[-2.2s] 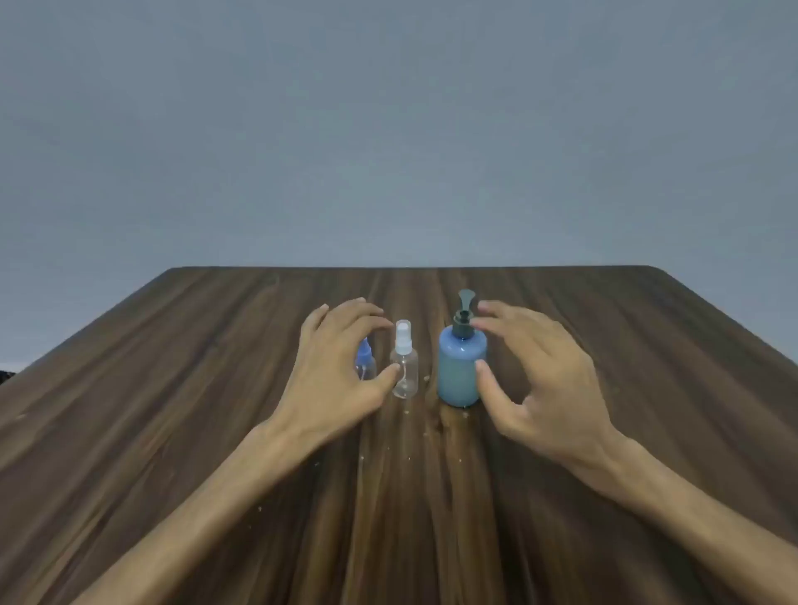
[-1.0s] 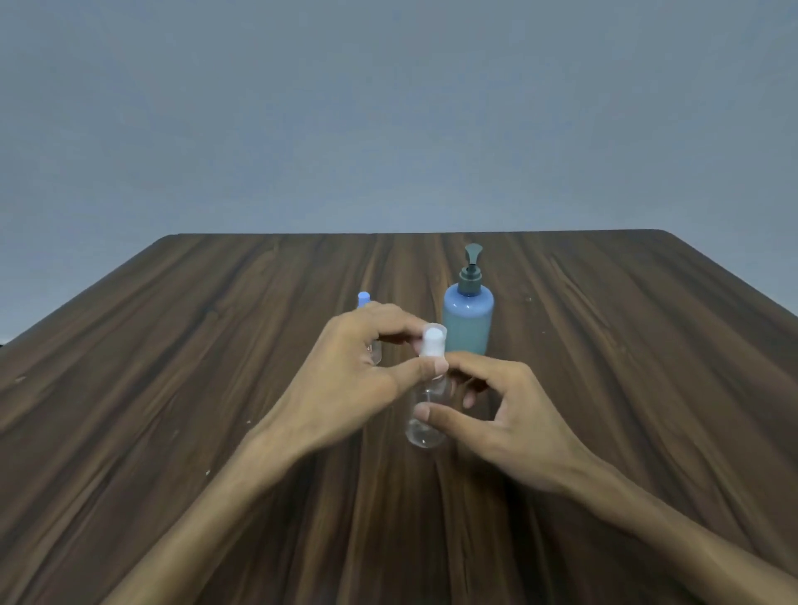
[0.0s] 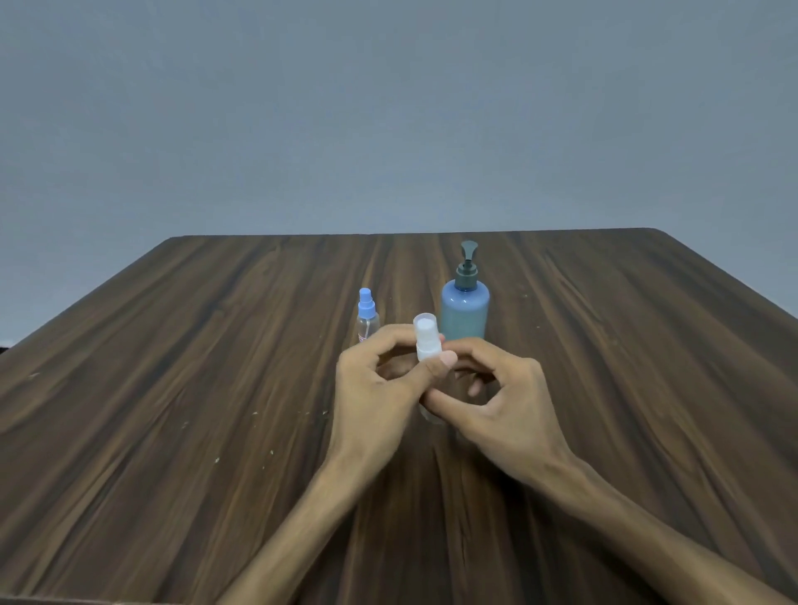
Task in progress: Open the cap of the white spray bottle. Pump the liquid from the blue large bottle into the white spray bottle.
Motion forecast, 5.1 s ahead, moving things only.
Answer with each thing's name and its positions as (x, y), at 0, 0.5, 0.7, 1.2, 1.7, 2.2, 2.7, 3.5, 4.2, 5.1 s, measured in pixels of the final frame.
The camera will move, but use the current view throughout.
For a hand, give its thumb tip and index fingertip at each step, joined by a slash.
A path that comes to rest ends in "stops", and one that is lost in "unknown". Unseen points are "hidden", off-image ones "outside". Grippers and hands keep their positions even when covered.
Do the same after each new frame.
clear plastic spray bottle body: (433, 397) (439, 393) (445, 379) (447, 374) (437, 383) (438, 383) (438, 383) (433, 386) (394, 383) (415, 386)
white spray cap with dip tube: (428, 337) (434, 331) (412, 320) (323, 408) (337, 391) (334, 393) (323, 419) stops
large blue pump bottle: (464, 311) (464, 311) (464, 311) (464, 311) (464, 311) (464, 311) (464, 311) (464, 311) (463, 316) (469, 419)
left hand: (441, 356)/(436, 346) (438, 351)/(444, 341) (432, 330)/(414, 328) (332, 413)/(337, 395) (352, 403)/(346, 376) (353, 407)/(339, 359) (360, 411)/(346, 359) (409, 423)/(392, 361) (402, 404)/(418, 373) (439, 401)/(444, 362)
right hand: (427, 389)/(431, 350) (435, 382)/(440, 353) (425, 385)/(445, 356) (432, 383)/(446, 350) (422, 394)/(437, 358) (424, 395)/(437, 358) (424, 395)/(435, 359) (420, 395)/(433, 361) (466, 326)/(459, 274) (474, 305)/(432, 349)

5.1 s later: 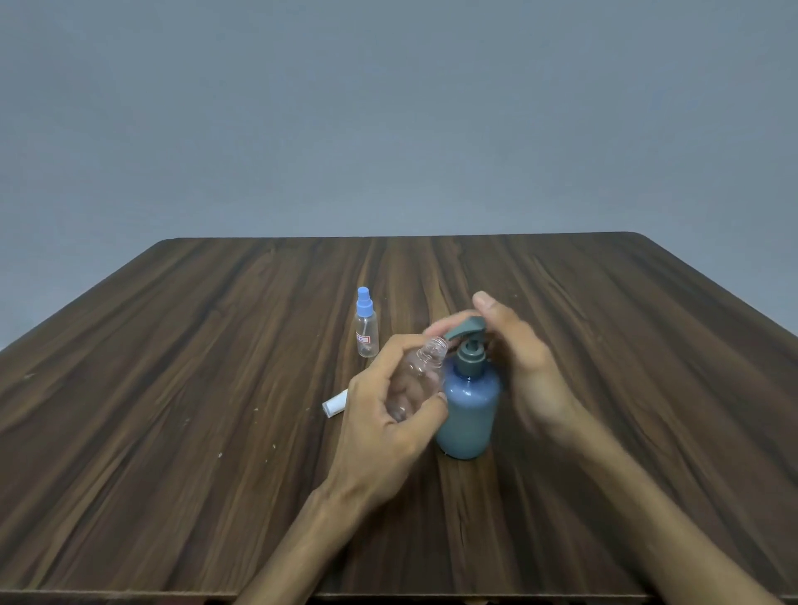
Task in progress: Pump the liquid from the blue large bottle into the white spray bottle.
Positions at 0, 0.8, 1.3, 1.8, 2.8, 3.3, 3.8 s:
clear plastic spray bottle body: (416, 377) (416, 383) (398, 390) (392, 379) (400, 382) stops
large blue pump bottle: (468, 405) (454, 422) (449, 424) stops
left hand: (440, 390)/(443, 354) (444, 384)/(442, 361) (430, 388)/(422, 361) (428, 375)/(417, 350) (452, 380)/(427, 350) stops
right hand: (471, 300)/(431, 343) (463, 329)/(454, 377) unknown

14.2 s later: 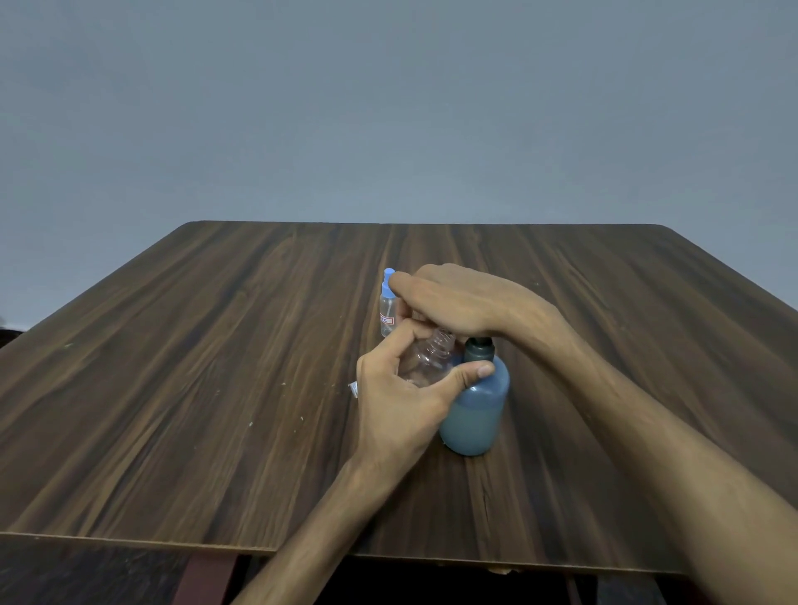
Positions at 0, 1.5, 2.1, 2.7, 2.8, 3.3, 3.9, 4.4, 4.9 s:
right hand: (400, 283)/(418, 336) (400, 289)/(425, 342) (397, 292)/(422, 343) (398, 292)/(431, 325) (396, 290)/(431, 329) (399, 293)/(427, 338) (398, 285)/(420, 330) stops

